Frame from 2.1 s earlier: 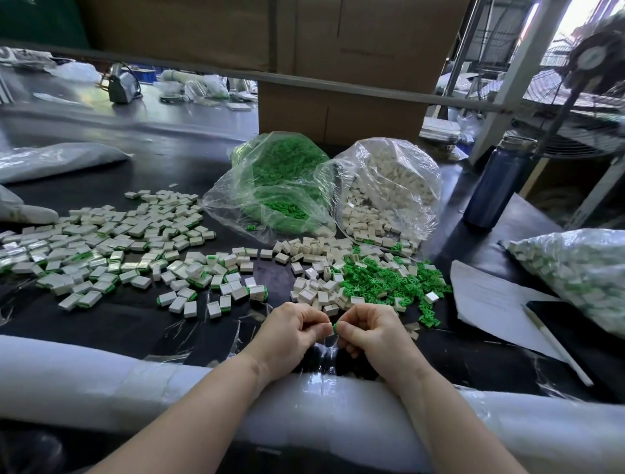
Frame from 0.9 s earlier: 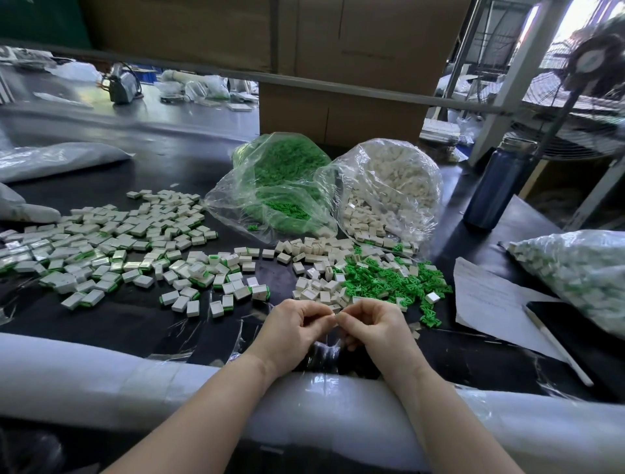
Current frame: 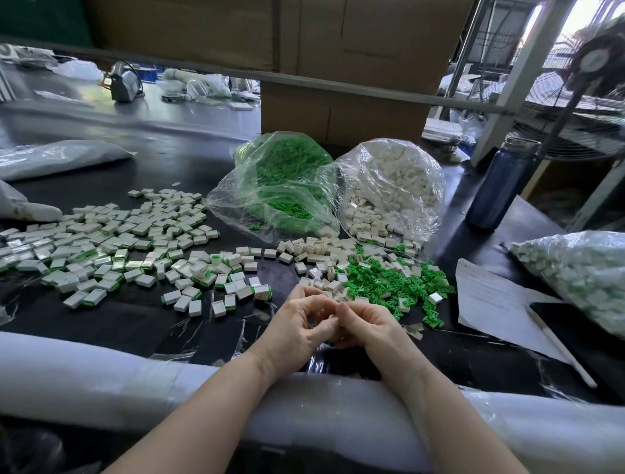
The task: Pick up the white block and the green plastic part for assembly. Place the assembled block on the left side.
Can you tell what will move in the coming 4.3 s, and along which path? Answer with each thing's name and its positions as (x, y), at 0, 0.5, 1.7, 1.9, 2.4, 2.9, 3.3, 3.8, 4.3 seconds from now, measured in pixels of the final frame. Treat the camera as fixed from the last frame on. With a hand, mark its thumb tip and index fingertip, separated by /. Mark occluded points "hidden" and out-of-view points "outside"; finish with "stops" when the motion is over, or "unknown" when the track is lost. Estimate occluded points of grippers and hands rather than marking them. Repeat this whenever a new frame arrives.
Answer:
white block: hidden hidden hidden hidden hidden hidden (333, 317) (292, 294) (260, 291)
green plastic part: hidden hidden hidden hidden hidden hidden (337, 316) (298, 295) (265, 288)
left hand: (341, 318)/(347, 315) (340, 326)/(350, 319) (342, 331)/(350, 324) (342, 331)/(350, 326) (342, 332)/(351, 327) (343, 322)/(348, 320) (340, 319)/(340, 319) (292, 291)/(297, 283) (290, 301)/(277, 279)
right hand: (335, 306)/(317, 319) (332, 315)/(320, 322) (332, 319)/(325, 327) (331, 319)/(325, 327) (331, 318)/(325, 329) (333, 310)/(320, 318) (334, 314)/(338, 317) (382, 291)/(382, 300) (381, 312)/(382, 299)

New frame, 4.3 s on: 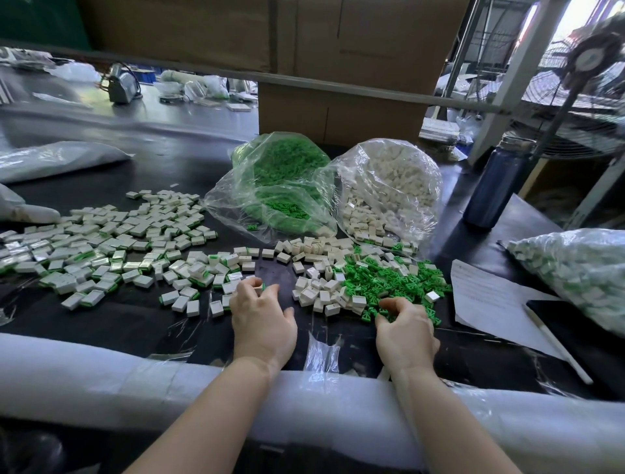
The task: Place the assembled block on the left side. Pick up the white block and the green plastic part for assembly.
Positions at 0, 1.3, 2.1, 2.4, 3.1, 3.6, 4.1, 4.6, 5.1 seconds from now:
white block: (258, 290) (269, 300) stops
green plastic part: (263, 287) (279, 301) stops
white block: hidden hidden (326, 313) (326, 315) (329, 329) (330, 319) (328, 307) (338, 301) (339, 310)
green plastic part: hidden (348, 307) (336, 313) (335, 314) hidden hidden (339, 307) (344, 300) (342, 302)
left hand: (287, 300)/(275, 278) (332, 319)/(339, 314) (327, 314)/(333, 307) (329, 315)/(332, 309) (331, 326)/(340, 322) (332, 318)/(338, 313) (335, 311)/(340, 305) (340, 301)/(343, 298) (339, 308)/(343, 305)
right hand: (378, 311)/(379, 298) (347, 308)/(345, 305) (336, 316)/(339, 312) (333, 318)/(337, 317) (326, 328)/(333, 322) (334, 318)/(333, 318) (338, 309)/(333, 302) (344, 297)/(342, 301) (341, 302)/(339, 310)

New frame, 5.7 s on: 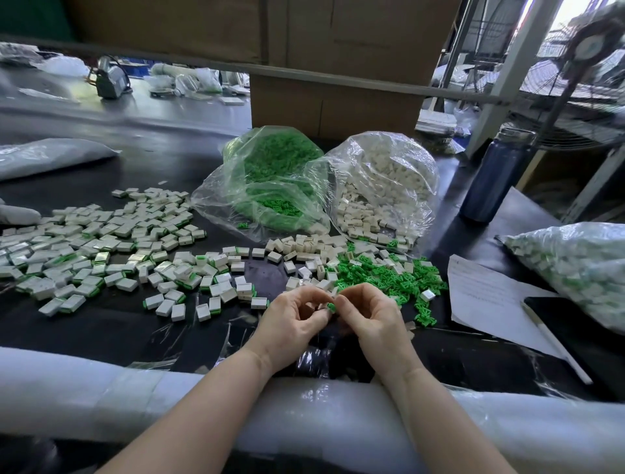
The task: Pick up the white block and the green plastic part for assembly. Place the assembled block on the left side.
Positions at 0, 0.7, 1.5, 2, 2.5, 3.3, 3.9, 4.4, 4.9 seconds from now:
white block: (326, 307) hidden hidden hidden (324, 309) (287, 293) (261, 282) stops
green plastic part: (331, 307) hidden hidden hidden (329, 308) hidden hidden (262, 287) (262, 287)
left hand: (329, 308)/(338, 305) (338, 314)/(346, 308) (337, 321)/(348, 314) (338, 320)/(346, 312) (332, 310)/(335, 304) (281, 288)/(279, 265) (311, 300)/(311, 286) (320, 311)/(322, 288) (322, 309)/(318, 286)
right hand: (333, 298)/(332, 301) (324, 302)/(313, 311) (328, 307)/(318, 315) (324, 305)/(315, 311) (330, 308)/(330, 305) (362, 298)/(357, 298) (365, 311)/(364, 302) (364, 313)/(363, 304) (371, 310)/(375, 298)

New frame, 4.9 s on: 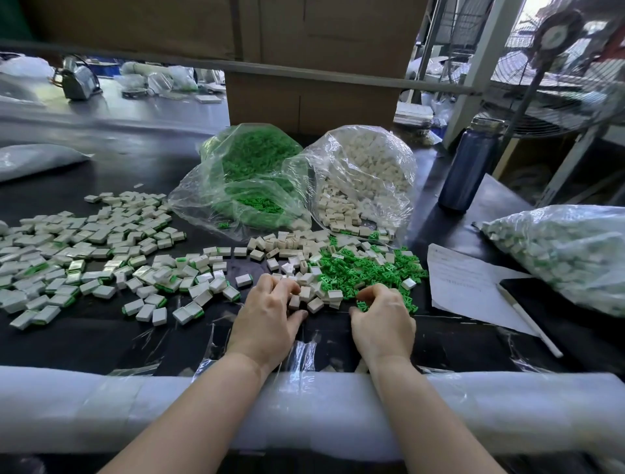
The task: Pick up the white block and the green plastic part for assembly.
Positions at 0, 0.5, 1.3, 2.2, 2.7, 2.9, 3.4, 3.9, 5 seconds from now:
white block: hidden hidden (315, 303) (314, 305) (318, 295) (318, 297) (317, 298) (330, 288) (332, 300)
green plastic part: hidden hidden hidden hidden hidden hidden (347, 283) (344, 285) (336, 293)
left hand: (306, 304)/(301, 281) (306, 304)/(302, 283) (326, 298)/(315, 287) (319, 300)/(313, 293) (321, 301)/(325, 286) (321, 305)/(325, 289) (321, 303)/(325, 290) (336, 293)/(337, 283) (330, 297)/(339, 297)
right hand: (355, 302)/(358, 290) (343, 303)/(348, 293) (350, 286)/(348, 290) (338, 296)/(332, 291) (329, 291)/(329, 287) (329, 292)/(328, 289) (345, 285)/(343, 282) (345, 287)/(343, 286) (334, 301)/(336, 297)

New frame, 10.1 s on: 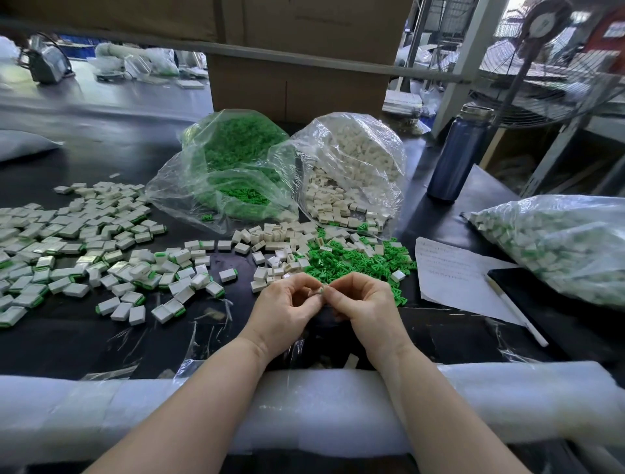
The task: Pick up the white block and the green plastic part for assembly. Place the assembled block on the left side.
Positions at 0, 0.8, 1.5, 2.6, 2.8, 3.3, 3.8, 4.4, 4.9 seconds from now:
left hand: (324, 294)/(325, 294) (323, 294)/(329, 288) (330, 300)/(336, 294) (329, 304)/(337, 299) (328, 305)/(337, 299) (325, 290)/(327, 288) (318, 286)/(320, 282) (244, 274)/(228, 259) (276, 278)/(275, 272)
right hand: (320, 291)/(322, 295) (316, 286)/(306, 291) (315, 288)/(304, 291) (318, 293)/(307, 296) (318, 292)/(309, 296) (321, 287)/(323, 286) (325, 282)/(324, 284) (355, 276)/(354, 283) (347, 291)/(349, 289)

